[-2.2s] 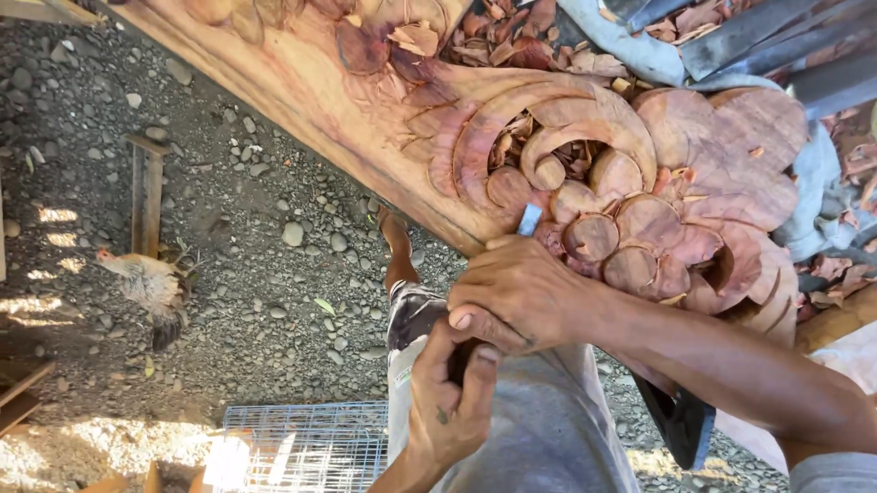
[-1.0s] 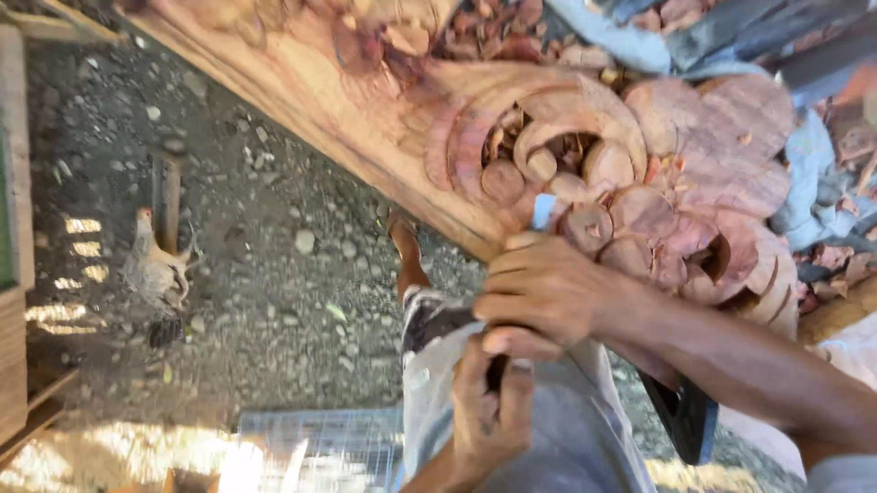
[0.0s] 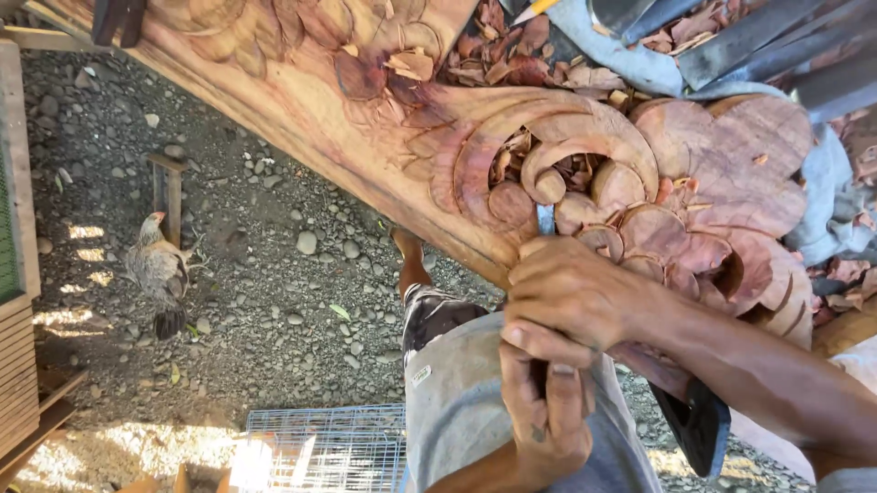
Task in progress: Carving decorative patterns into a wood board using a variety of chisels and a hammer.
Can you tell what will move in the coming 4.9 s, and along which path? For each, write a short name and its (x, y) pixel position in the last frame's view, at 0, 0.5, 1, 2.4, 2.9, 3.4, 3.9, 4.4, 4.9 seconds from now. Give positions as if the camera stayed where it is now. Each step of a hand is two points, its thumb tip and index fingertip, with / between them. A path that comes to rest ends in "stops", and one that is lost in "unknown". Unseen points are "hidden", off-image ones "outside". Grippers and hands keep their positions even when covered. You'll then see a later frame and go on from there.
wooden-handled chisel with dark ferrule: (545, 318) (523, 393) (644, 371) (752, 361) (679, 313) (781, 388) (668, 305) (776, 356) (771, 357)
left hand: (559, 358)/(558, 344) (531, 449)/(510, 359) (686, 421)/(640, 343) (853, 481)/(827, 386) outside/(811, 393) outside/(836, 406) outside/(845, 391) (861, 490)/(810, 377) outside/(814, 358)
right hand: (516, 335)/(534, 325) (521, 353)/(510, 339) (651, 377)/(624, 326) (722, 306)/(694, 298) (725, 299)/(675, 292) (738, 310)/(686, 309) (706, 291)/(658, 290) (750, 316)/(691, 308) (753, 330)/(699, 287)

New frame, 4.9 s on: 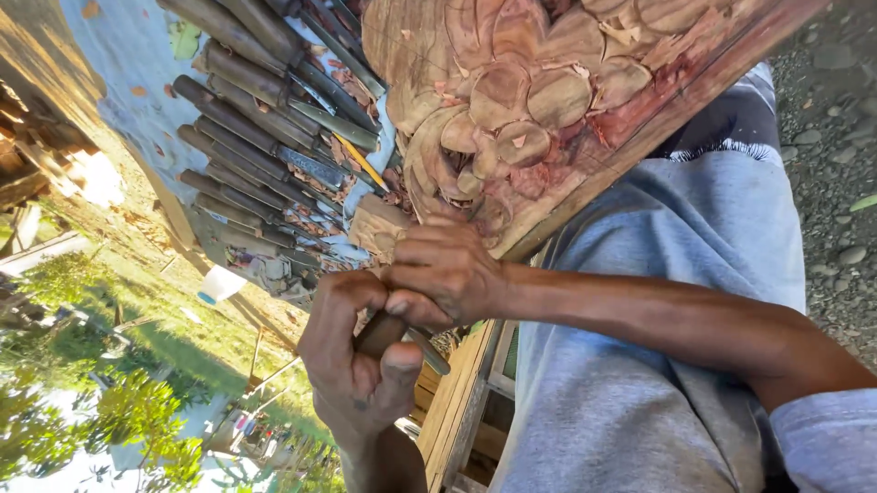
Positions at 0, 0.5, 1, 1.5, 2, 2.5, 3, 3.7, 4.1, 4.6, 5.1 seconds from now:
wooden-handled chisel with dark ferrule: (406, 301) (412, 297) (437, 347) (440, 325) (434, 321) (451, 326) (452, 336) (538, 303) (537, 306) (535, 299) (539, 295)
left hand: (413, 346)/(383, 299) (438, 393)/(376, 317) (397, 409)/(392, 355) (454, 346)/(420, 341) (437, 342)/(408, 337) (423, 398)/(421, 338) (457, 357)/(444, 343) (569, 322)/(566, 306) (561, 318)/(570, 310) (563, 309)/(565, 302) (570, 304)/(570, 299)
right hand: (388, 306)/(401, 284) (402, 278)/(404, 268) (418, 329)/(439, 324) (412, 327)/(451, 318) (404, 318)/(447, 319) (434, 347)/(454, 326) (443, 363)/(457, 321) (538, 348)/(533, 322) (532, 342)/(539, 315) (522, 325)/(535, 305) (525, 321)/(541, 298)

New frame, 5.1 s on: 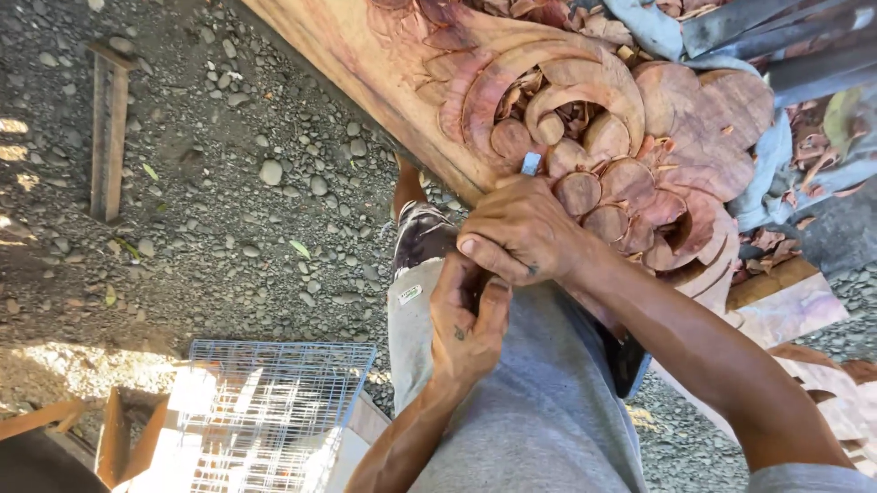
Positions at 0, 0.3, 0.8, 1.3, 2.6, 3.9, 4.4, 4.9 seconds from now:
wooden-handled chisel with dark ferrule: (492, 244) (495, 234) (475, 315) (461, 261) (493, 243) (498, 235) (494, 233) (500, 218)
left hand: (499, 277)/(495, 271) (499, 264)/(497, 251) (462, 351)/(470, 318) (450, 285)/(447, 282) (479, 268)/(480, 268) (487, 263)/(492, 251) (478, 261)/(481, 253) (484, 210)/(489, 203)
right hand: (466, 244)/(483, 243) (468, 228)/(478, 228) (450, 323)/(450, 289) (446, 251)/(446, 239) (487, 222)/(483, 235) (493, 251)/(483, 220) (486, 218)/(478, 221) (508, 191)/(490, 184)

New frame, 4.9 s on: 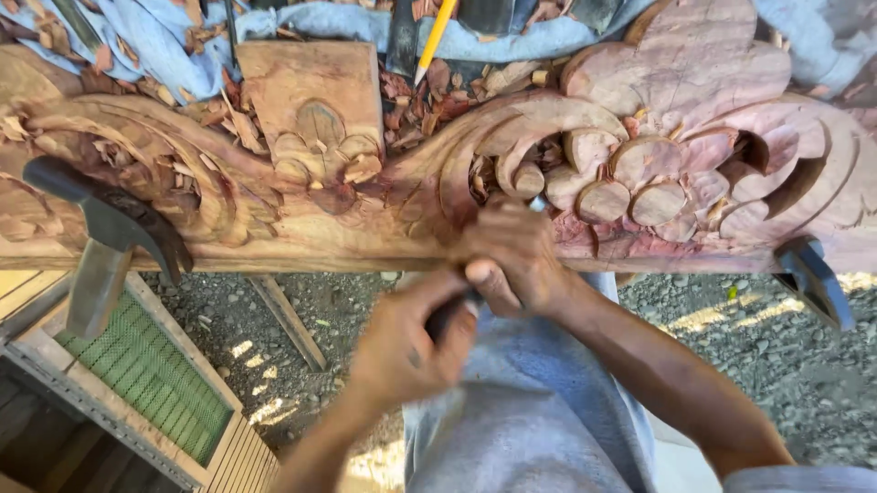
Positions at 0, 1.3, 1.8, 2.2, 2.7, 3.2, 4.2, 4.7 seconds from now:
wooden-handled chisel with dark ferrule: (480, 281) (628, 230) (613, 244) (584, 260) (493, 207) (444, 179) (644, 300) (490, 343)
left hand: (460, 286)/(463, 275) (726, 268)/(678, 235) (702, 276)/(675, 238) (669, 293)/(643, 255) (695, 311)/(660, 268) (478, 156)/(470, 139) (720, 333)/(644, 268) (551, 380)/(511, 300)
right hand: (465, 263)/(462, 253) (597, 287)/(598, 271) (746, 312)/(743, 289) (785, 305)/(781, 279) (464, 252)/(469, 211) outside outside (533, 265)/(572, 206)

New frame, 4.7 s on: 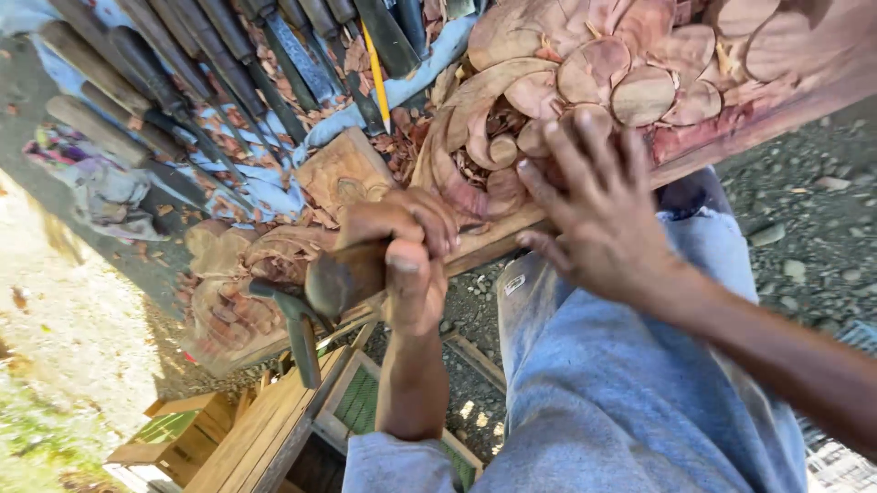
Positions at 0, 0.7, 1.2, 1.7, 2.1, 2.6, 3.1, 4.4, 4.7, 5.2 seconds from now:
wooden-handled chisel with dark ferrule: (377, 264) (335, 342) (335, 309) (433, 271) (416, 186) (420, 182) (415, 204) (421, 207) stops
left hand: (407, 272)/(411, 242) (339, 346)/(357, 326) (318, 329)/(331, 284) (420, 276)/(412, 243) (380, 197)/(390, 166) (387, 193)/(395, 164) (357, 220)/(386, 181) (373, 216)/(397, 181) (389, 222)/(403, 194) (393, 227)/(405, 199)
right hand: (531, 226)/(533, 165) (508, 266)/(530, 236) (508, 281)/(513, 263) (569, 274)/(555, 234) (767, 56)/outside (810, 93)/(858, 20) (839, 112)/outside (843, 113)/outside (843, 116)/outside (850, 112)/outside

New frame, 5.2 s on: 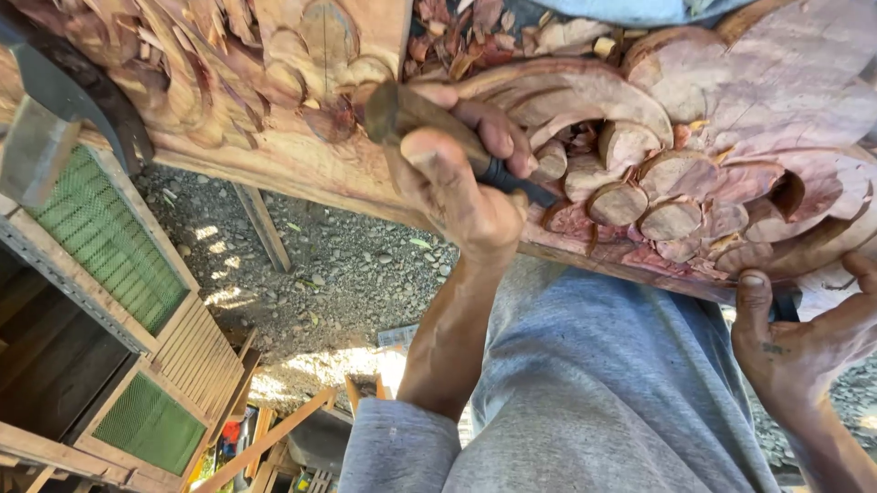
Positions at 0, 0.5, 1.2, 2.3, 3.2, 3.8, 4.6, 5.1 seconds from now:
wooden-handled chisel with dark ferrule: (473, 159) (279, 277) (147, 342) (212, 413) (24, 370) outside hidden hidden
left hand: (420, 158)/(447, 105) (149, 274)/(226, 231) (17, 342)/(92, 300) (86, 448)/(150, 373) outside outside unknown
right hand: (756, 301)/(836, 283) (748, 301)/(802, 277) (517, 222)/(539, 213) (476, 295)/(531, 235) (454, 275)/(518, 234) (306, 251)/(354, 199) (461, 382)/(473, 329) (666, 284)/(665, 225)

